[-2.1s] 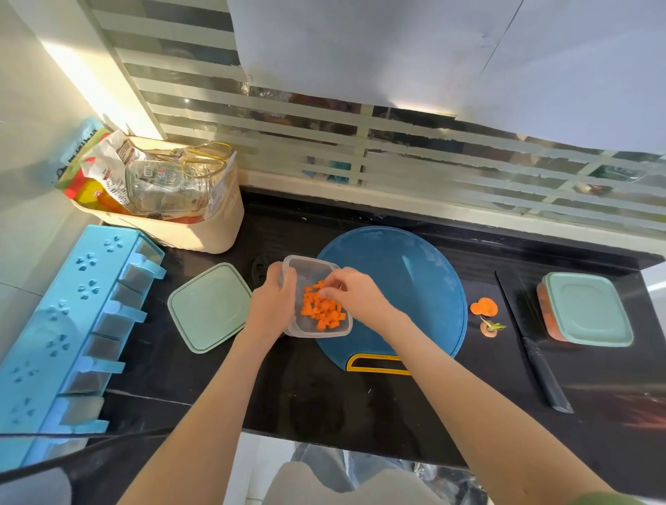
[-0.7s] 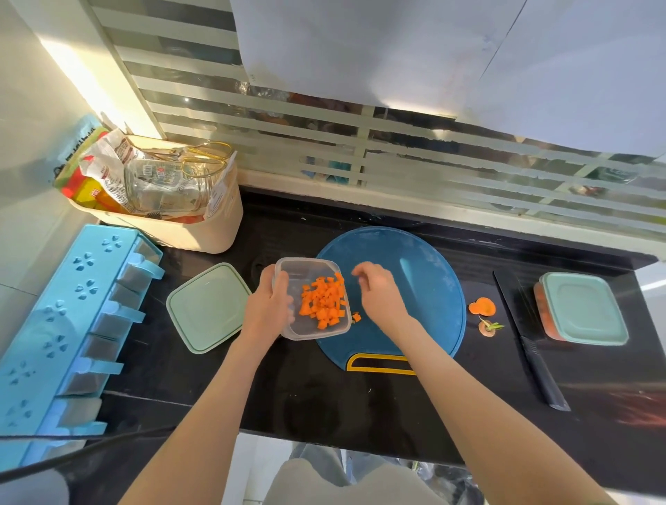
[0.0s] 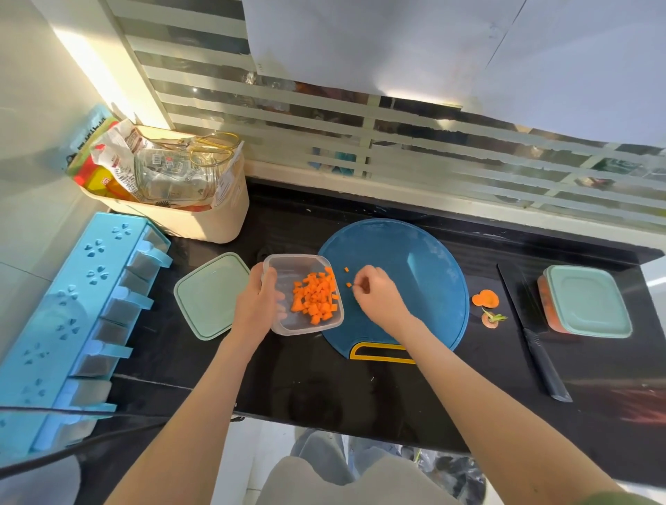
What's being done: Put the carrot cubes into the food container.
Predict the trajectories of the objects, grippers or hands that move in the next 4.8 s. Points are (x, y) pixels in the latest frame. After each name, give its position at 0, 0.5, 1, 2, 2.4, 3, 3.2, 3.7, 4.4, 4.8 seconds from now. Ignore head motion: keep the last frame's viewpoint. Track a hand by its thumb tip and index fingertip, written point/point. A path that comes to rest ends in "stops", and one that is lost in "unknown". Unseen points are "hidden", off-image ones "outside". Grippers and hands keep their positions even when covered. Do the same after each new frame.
clear plastic food container: (303, 295) (298, 304) (294, 299) (310, 295) (311, 299) (294, 299) (260, 303) (186, 316) (339, 291) (435, 291)
pale green container lid: (214, 295) (214, 295) (214, 295) (214, 295) (214, 295) (214, 295) (214, 295) (227, 287) (336, 251) (449, 275)
loose carrot cubes: (350, 283) (331, 284) (311, 285) hidden hidden hidden hidden hidden hidden hidden
left hand: (271, 263)/(273, 262) (263, 276)/(270, 279) (256, 274)/(259, 274) (275, 266)/(282, 270) (278, 269)/(283, 274) (259, 272)/(266, 274) (227, 281)/(235, 280) (140, 311)/(156, 311) (307, 244)/(324, 253) (404, 231)/(416, 238)
right hand: (359, 284)/(357, 284) (354, 286)/(343, 279) (319, 286)/(307, 280) (376, 282)/(370, 285) (371, 290)/(369, 285) (348, 259)/(346, 242) (309, 267)/(307, 252) (250, 292)/(265, 278) (395, 257)/(387, 250) (482, 245)/(476, 218)

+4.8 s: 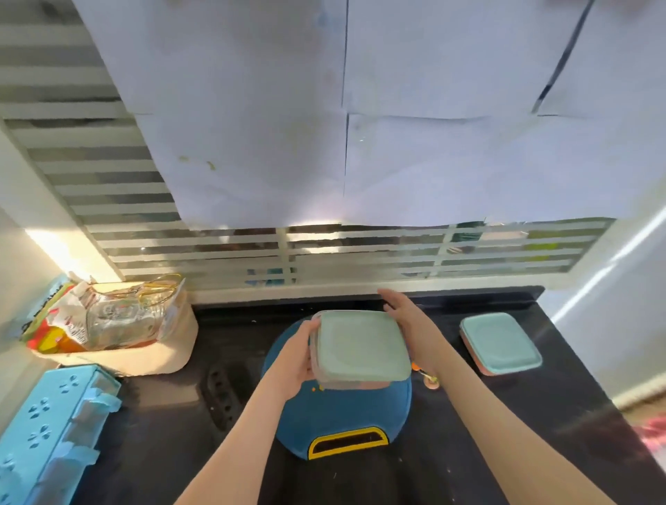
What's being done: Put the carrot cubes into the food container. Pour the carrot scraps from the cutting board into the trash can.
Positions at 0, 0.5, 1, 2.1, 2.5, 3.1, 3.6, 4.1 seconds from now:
clear plastic food container: (356, 362) (374, 338) (371, 343) (488, 338) (487, 334) (496, 340) stops
pale green container lid: (361, 346) (376, 321) (372, 328) (491, 326) (491, 323) (500, 331) stops
carrot end scraps: (427, 377) (427, 377) (427, 377) (427, 360) (422, 361) (413, 362) (387, 369) (359, 376)
left hand: (320, 318)/(335, 321) (343, 291)/(360, 301) (345, 302)/(351, 317) (445, 379)/(434, 346) (424, 373)/(436, 350) (423, 368)/(422, 362) (370, 367)/(365, 360) (342, 367)/(337, 356)
right hand: (383, 315)/(374, 295) (390, 309)/(380, 312) (389, 304)/(383, 314) (511, 326)/(510, 338) (519, 331)/(527, 323) (533, 340)/(535, 323) (395, 363)/(390, 341) (376, 375)/(372, 357)

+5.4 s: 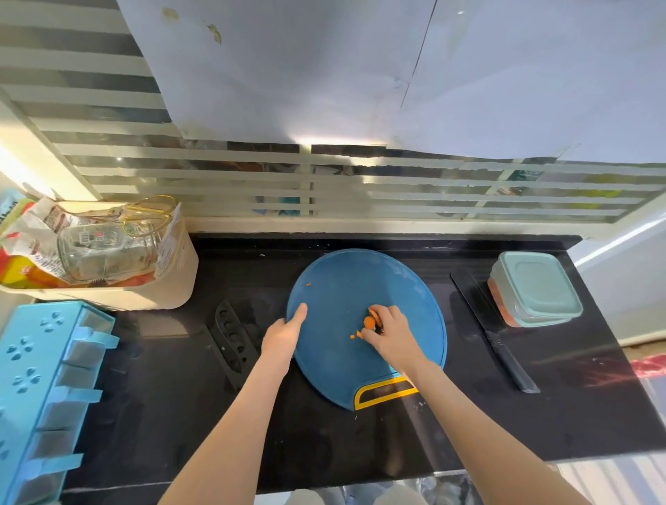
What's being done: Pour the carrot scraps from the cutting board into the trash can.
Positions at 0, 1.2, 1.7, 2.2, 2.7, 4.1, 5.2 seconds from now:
round blue cutting board: (366, 327) outside outside outside outside outside outside
carrot end scraps: (370, 324) outside outside outside outside outside outside
left hand: (302, 304)/(298, 323) outside outside outside outside (406, 496)/(407, 500) outside
right hand: (362, 326)/(367, 309) outside outside outside outside (444, 502)/(437, 498) outside

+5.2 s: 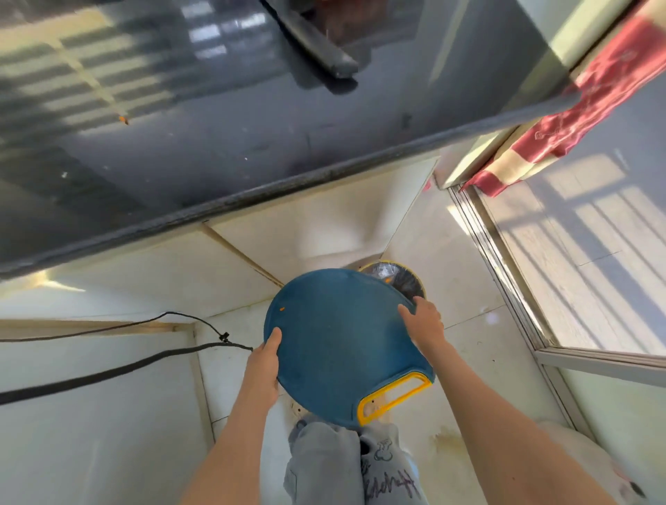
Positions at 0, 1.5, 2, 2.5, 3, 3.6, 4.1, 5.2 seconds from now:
round blue cutting board: (347, 346) (123, 164) (89, 64) (81, 60) stops
black kitchen knife: (288, 16) (288, 16) (288, 16) (287, 6) outside (131, 18) outside (140, 5)
flat black peeler with holes: outside outside outside outside outside (7, 14) (69, 31) (28, 4)
left hand: (280, 325)/(290, 331) outside outside outside outside (22, 10)/outside outside outside
right hand: (400, 305)/(414, 299) (278, 103)/(262, 108) (223, 19)/(232, 42) (283, 25)/(323, 16) (202, 25)/(222, 24) (128, 33)/(157, 32) outside outside/(75, 4)

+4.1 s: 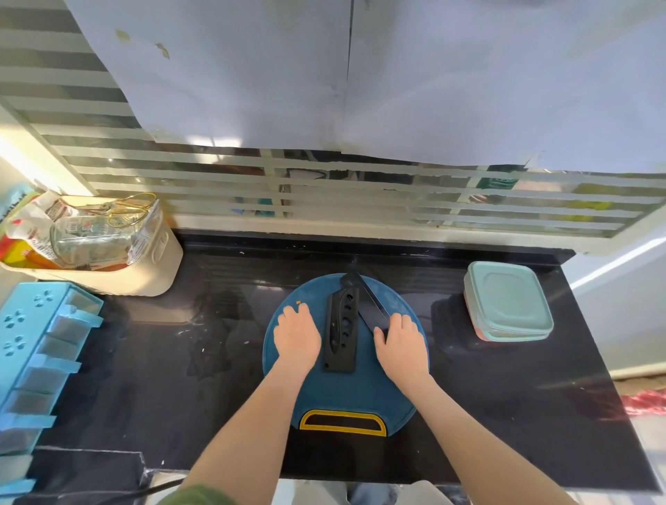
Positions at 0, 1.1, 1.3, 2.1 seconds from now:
flat black peeler with holes: (341, 330) (337, 328) (340, 327) (360, 348)
left hand: (307, 318)/(299, 304) (294, 310)/(290, 297) (330, 321)/(327, 315) (483, 499)/outside
right hand: (378, 323)/(389, 321) (348, 322)/(349, 316) (343, 332)/(344, 322) outside

